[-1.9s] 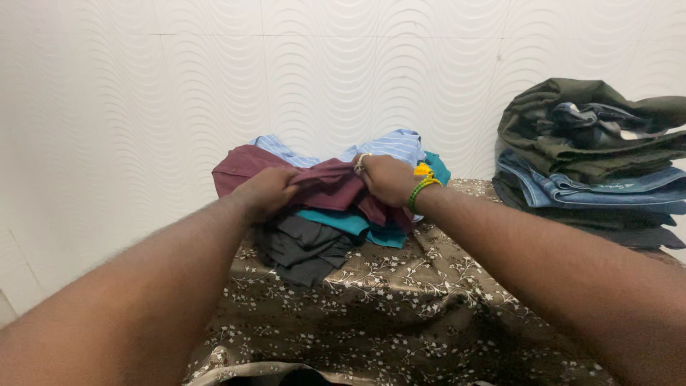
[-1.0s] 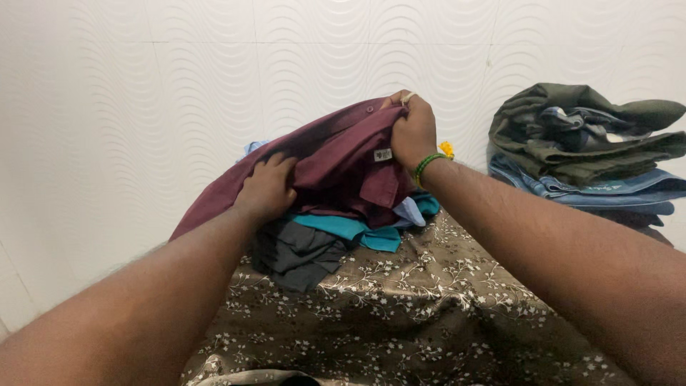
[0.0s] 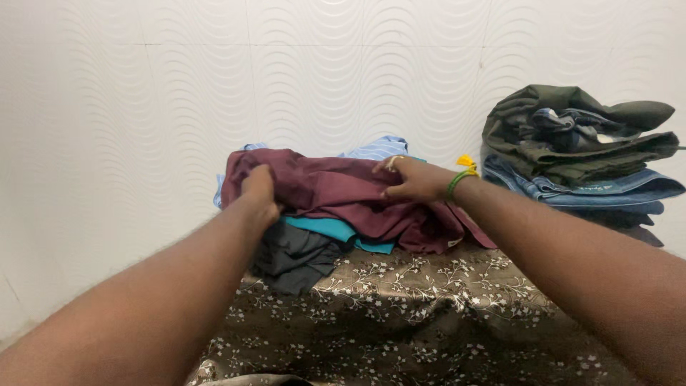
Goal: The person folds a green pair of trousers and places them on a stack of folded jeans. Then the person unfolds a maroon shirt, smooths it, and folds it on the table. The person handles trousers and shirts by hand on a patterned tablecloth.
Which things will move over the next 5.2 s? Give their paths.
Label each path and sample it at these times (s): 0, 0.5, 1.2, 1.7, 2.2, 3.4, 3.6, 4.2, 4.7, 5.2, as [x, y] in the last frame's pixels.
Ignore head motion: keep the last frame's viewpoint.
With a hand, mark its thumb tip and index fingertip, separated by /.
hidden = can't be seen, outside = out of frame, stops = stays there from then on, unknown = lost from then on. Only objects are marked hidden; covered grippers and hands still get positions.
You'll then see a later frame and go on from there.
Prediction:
maroon shirt: [348, 195] [377, 194] [402, 188] [387, 183] [356, 127] [348, 164] [348, 164] [348, 164] [363, 172] [367, 181]
teal shirt: [330, 229] [330, 229] [333, 226] [298, 169] [316, 224] [316, 224] [316, 224] [380, 176] [353, 232] [370, 249]
left hand: [273, 167]/[277, 167] [336, 171]/[354, 166] [303, 231]/[302, 203] [280, 158]/[275, 172] [353, 175]/[305, 114] [309, 198]/[302, 203] [302, 200]/[306, 199] [315, 204]/[304, 193] [331, 174]/[294, 127] [344, 196]/[343, 188]
right hand: [384, 200]/[376, 173] [392, 171]/[385, 147] [411, 154]/[439, 119] [413, 211]/[408, 169] [396, 136]/[374, 121] [355, 203]/[348, 181] [328, 259]/[301, 217] [432, 151]/[426, 147] [392, 250]/[360, 246] [384, 246]/[375, 225]

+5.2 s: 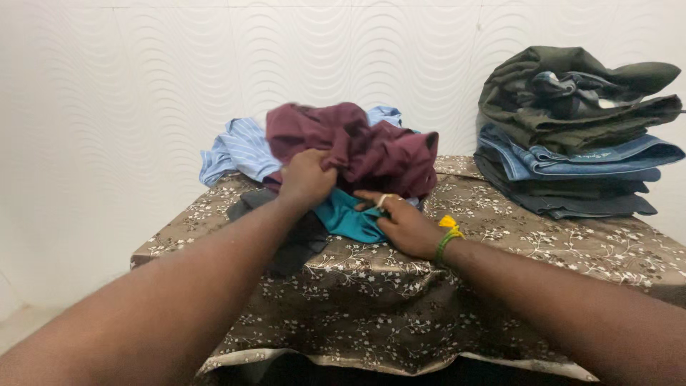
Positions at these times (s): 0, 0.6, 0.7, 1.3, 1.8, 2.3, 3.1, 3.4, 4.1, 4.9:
maroon shirt: [354, 150] [374, 169] [383, 169] [445, 146] [398, 171] [399, 186] [406, 188] [395, 192] [378, 167] [378, 162]
dark gray garment: [292, 241] [292, 241] [292, 241] [292, 241] [292, 241] [276, 223] [254, 195] [256, 204] [206, 190] [206, 190]
left hand: [332, 169]/[331, 161] [347, 174]/[356, 191] [310, 149]/[331, 169] [267, 149]/[287, 158] [303, 204]/[286, 204] [261, 229]/[278, 190] [211, 171]/[215, 168] [233, 166]/[230, 156] [333, 148]/[338, 141] [260, 108]/[261, 102]
right hand: [375, 218]/[365, 198] [412, 206]/[459, 154] [413, 209]/[428, 173] [458, 176]/[454, 168] [420, 200]/[424, 172] [423, 199]/[421, 190] [442, 187]/[452, 171] [417, 196]/[426, 166] [417, 156]/[415, 150] [450, 136]/[445, 139]

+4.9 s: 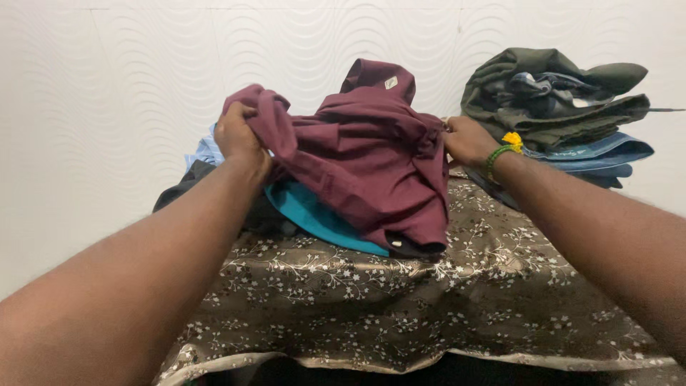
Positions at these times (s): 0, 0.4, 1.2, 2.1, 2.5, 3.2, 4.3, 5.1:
maroon shirt: [364, 161] [360, 192] [359, 202] [396, 165] [347, 162] [334, 186] [344, 176] [348, 206]
left hand: [247, 110]/[248, 103] [241, 130]/[208, 116] [329, 167]/[319, 172] [366, 108]/[380, 127] [287, 87]/[306, 88] [247, 155]/[235, 166] [233, 155]/[219, 164] [355, 175]/[341, 176]
right hand: [436, 137]/[431, 140] [389, 173]/[390, 152] [379, 190]/[382, 143] [400, 102]/[405, 82] [393, 182]/[391, 137] [410, 150]/[408, 147] [414, 141]/[411, 125] [383, 184]/[397, 171]

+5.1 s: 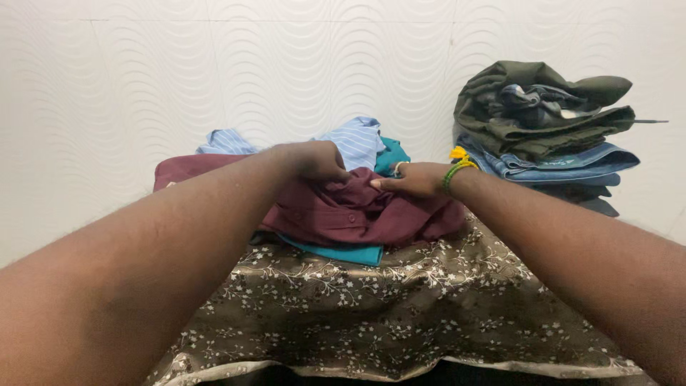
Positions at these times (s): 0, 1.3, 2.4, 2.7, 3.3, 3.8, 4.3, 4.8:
maroon shirt: [343, 209] [363, 166] [345, 163] [326, 170] [332, 160] [395, 136] [423, 128] [390, 201]
left hand: [350, 179]/[337, 180] [368, 112]/[362, 112] [341, 113]/[323, 117] [337, 95]/[336, 109] [339, 70]/[350, 85] [345, 27]/[361, 22] [358, 77]/[371, 94] [339, 84]/[357, 90]
right hand: [378, 188]/[392, 175] [438, 116]/[451, 102] [439, 91]/[437, 72] [390, 158]/[374, 132] [408, 171]/[403, 186] [454, 120]/[438, 118] [524, 51]/[519, 40] [408, 143]/[418, 122]

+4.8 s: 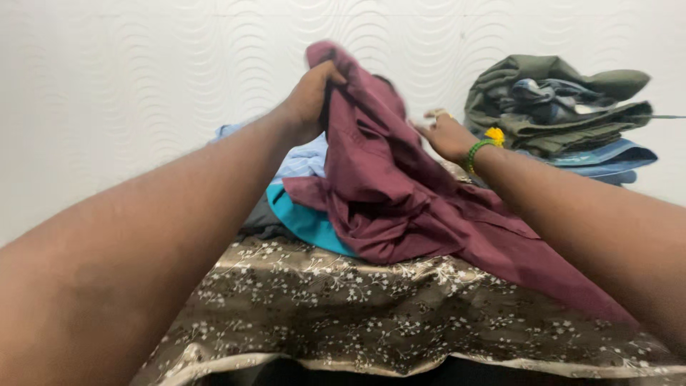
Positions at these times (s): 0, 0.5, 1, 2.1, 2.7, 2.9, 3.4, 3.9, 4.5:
maroon shirt: [397, 193] [394, 182] [449, 153] [444, 128] [407, 161] [390, 182] [348, 195] [337, 190] [333, 200]
left hand: [346, 76]/[363, 82] [351, 89]/[361, 90] [311, 99]/[313, 108] [233, 15]/[260, 29] [192, 147]/[200, 159] [204, 170]/[192, 169] [315, 163]/[313, 162] [275, 171]/[278, 162] [265, 178]/[270, 169]
right hand: [414, 136]/[424, 115] [415, 132]/[398, 125] [472, 28]/[473, 23] [495, 5]/[468, 9] [444, 76]/[438, 85] [409, 108]/[411, 113] [361, 176]/[340, 158] [382, 148]/[360, 140] [360, 177]/[366, 171]

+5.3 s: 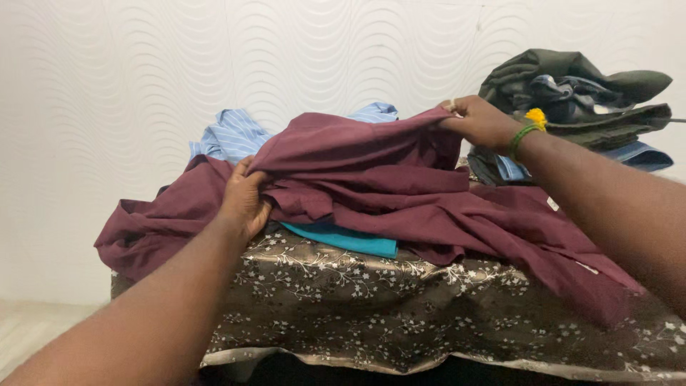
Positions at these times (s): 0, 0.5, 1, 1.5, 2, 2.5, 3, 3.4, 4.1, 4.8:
maroon shirt: [364, 182] [401, 175] [394, 166] [394, 176] [406, 180] [395, 144] [393, 166] [367, 161] [366, 173] [386, 167]
left hand: [270, 177]/[261, 157] [289, 129]/[297, 124] [284, 115]/[291, 107] [300, 126]/[270, 135] [297, 128]/[269, 115] [320, 70]/[318, 75] [350, 147]/[342, 146] [267, 168]/[259, 159] [257, 148]/[250, 133] [325, 198]/[321, 149]
right hand: [445, 123]/[438, 121] [502, 125]/[508, 118] [519, 137]/[514, 137] [576, 75]/[580, 74] [591, 107]/[586, 101] [574, 95]/[576, 87] [477, 104]/[472, 102] [376, 192]/[377, 181] [445, 195]/[446, 185] [432, 224]/[434, 174]

